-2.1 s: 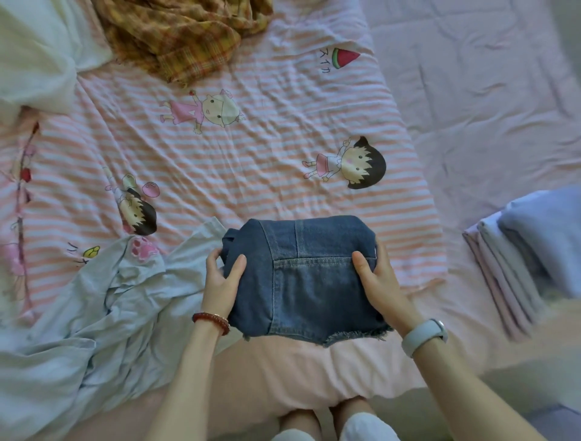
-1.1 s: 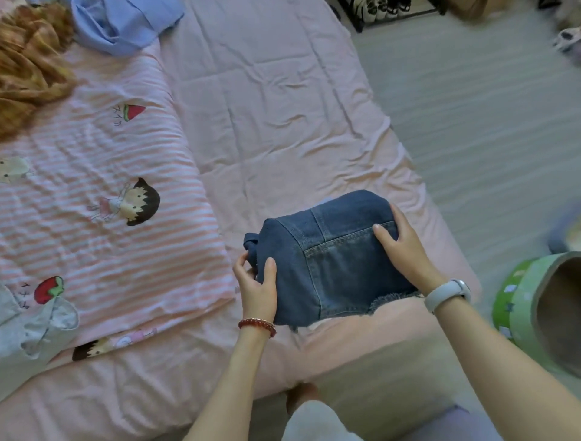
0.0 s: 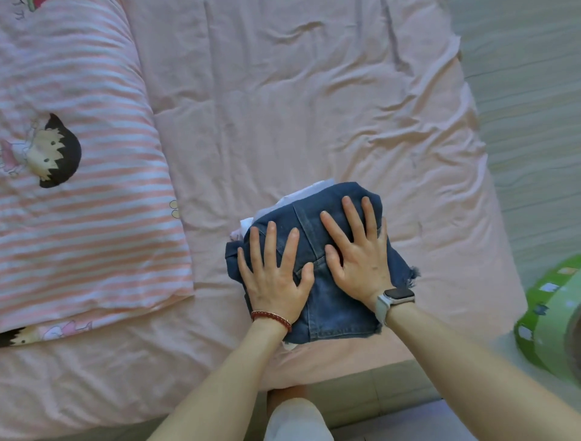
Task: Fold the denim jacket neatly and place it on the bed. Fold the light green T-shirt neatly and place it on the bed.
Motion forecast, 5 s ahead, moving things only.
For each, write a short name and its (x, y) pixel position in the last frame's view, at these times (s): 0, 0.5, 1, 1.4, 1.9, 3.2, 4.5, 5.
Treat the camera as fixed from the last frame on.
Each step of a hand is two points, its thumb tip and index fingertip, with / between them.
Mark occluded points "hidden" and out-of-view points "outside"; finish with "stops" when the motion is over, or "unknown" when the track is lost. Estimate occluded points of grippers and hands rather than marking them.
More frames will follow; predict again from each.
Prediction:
folded blue denim jacket: (318, 261) (314, 267) (321, 248) stops
light green T-shirt with pink paw prints: outside outside outside outside outside (56, 334) outside outside
left hand: (304, 261)/(293, 228) (289, 275)/(272, 231) outside outside outside outside unknown
right hand: (327, 242)/(323, 210) (324, 259)/(325, 218) outside outside outside outside unknown

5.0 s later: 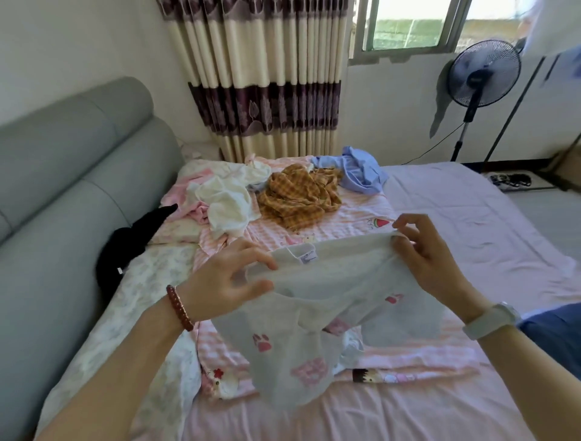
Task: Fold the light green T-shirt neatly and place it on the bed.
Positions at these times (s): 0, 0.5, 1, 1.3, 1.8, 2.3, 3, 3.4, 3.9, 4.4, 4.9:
light green T-shirt with pink paw prints: (322, 309) (302, 338) (298, 334) (295, 326) (329, 306) (331, 275) (324, 315) (324, 313) (322, 316) (331, 319) (327, 319)
left hand: (281, 282)/(278, 270) (211, 263)/(207, 264) (200, 244)/(195, 247) (211, 206)/(180, 227) (240, 148)/(237, 146) (291, 182)/(289, 183) (313, 290)/(309, 274) (298, 376)/(298, 354) (262, 397)/(258, 402) (264, 425)/(255, 411) (311, 424)/(311, 403)
right hand: (395, 234)/(394, 232) (360, 321)/(353, 278) (386, 252)/(391, 255) (446, 184)/(442, 180) (489, 150)/(485, 148) (378, 179)/(381, 183) (336, 292)/(337, 280) (347, 402)/(348, 386) (388, 421)/(390, 426) outside/(451, 439) outside/(366, 421)

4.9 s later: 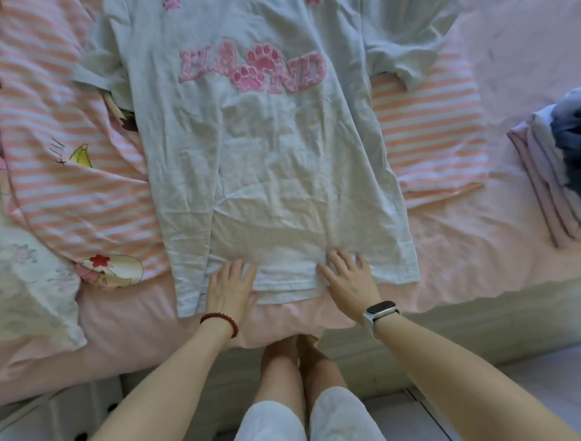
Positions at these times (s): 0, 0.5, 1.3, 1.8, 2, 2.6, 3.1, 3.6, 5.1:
light green T-shirt with pink paw prints: (268, 145) (266, 151) (257, 129) (299, 93) (313, 67) (360, 61) (363, 52) (296, 76) (267, 115)
left hand: (254, 290)/(252, 265) (275, 311)/(277, 304) (347, 67)/(345, 31) (429, 43)/(427, 9) (416, 30)/(414, 1) (448, 0)/outside outside outside outside
right hand: (337, 295)/(326, 270) (376, 295)/(355, 282) (444, 20)/(451, 35) outside (468, 15)/(459, 24) (458, 52)/(445, 70) (466, 45)/(461, 42) (357, 37)/(350, 40) (338, 103)/(338, 81)

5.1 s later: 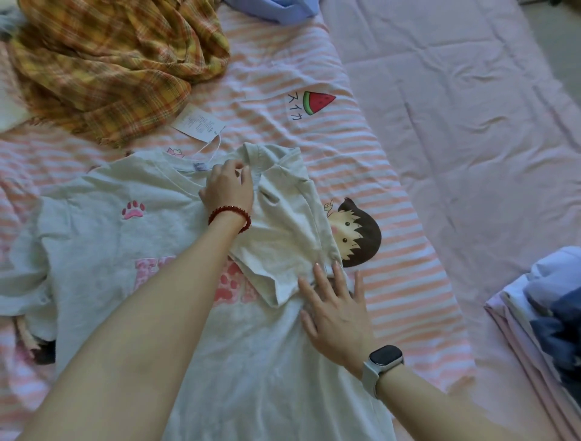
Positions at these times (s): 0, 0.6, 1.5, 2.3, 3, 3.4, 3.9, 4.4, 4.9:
light green T-shirt with pink paw prints: (218, 332) (224, 337) (183, 340) (182, 344) (207, 332) (229, 303) (218, 305) (202, 417) (236, 426)
left hand: (241, 164)/(240, 164) (38, 312)/(18, 315) outside (121, 212)/(130, 203) (127, 275)/(121, 275) (162, 197)/(133, 143) (137, 155)/(127, 170) (112, 401)/(133, 360) outside
right hand: (300, 307)/(299, 273) (121, 357)/(114, 315) outside (172, 311)/(174, 301) (199, 243)/(184, 228) (270, 169)/(276, 133) (269, 149)/(278, 151) (297, 323)/(296, 308) outside/(319, 432)

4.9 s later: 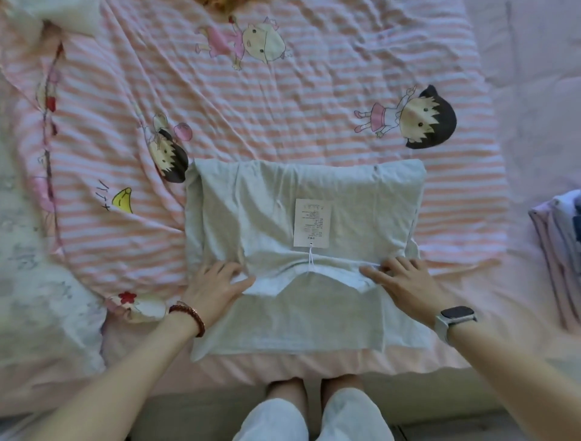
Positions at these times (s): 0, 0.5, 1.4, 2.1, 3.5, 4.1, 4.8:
light green T-shirt with pink paw prints: (304, 255) (306, 253) (306, 260) (309, 118) (306, 174) stops
left hand: (228, 303)/(249, 284) (254, 266)/(258, 246) (227, 182)/(221, 169) outside (230, 145)/(213, 120) (234, 200)/(217, 175) (333, 209)/(332, 183)
right hand: (391, 290)/(367, 269) (362, 265)/(354, 250) (378, 190)/(378, 161) outside (376, 162)/(382, 136) (408, 160)/(413, 136) (410, 182)/(414, 182)

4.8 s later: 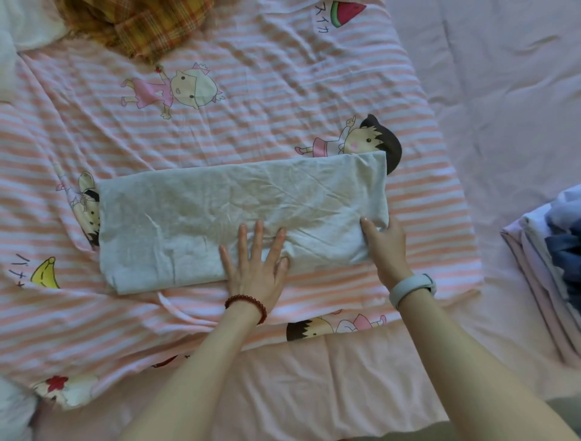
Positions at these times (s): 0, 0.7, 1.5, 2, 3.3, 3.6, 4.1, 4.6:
light green T-shirt with pink paw prints: (245, 221) (143, 224) (158, 232) (161, 234) (159, 227) (176, 231) (170, 229) (175, 229)
left hand: (283, 255)/(278, 227) (69, 273)/(90, 268) (97, 280)/(100, 276) (92, 183)/(99, 193) (100, 187)/(85, 160) (167, 234)/(151, 202) (146, 227)/(130, 194) (122, 224)/(118, 219)
right hand: (362, 217)/(367, 217) (99, 245)/(93, 221) (183, 291)/(176, 261) (162, 242)/(157, 209) (199, 181)/(193, 166) (187, 242)/(184, 219) (194, 228)/(186, 207) (210, 229)/(224, 211)

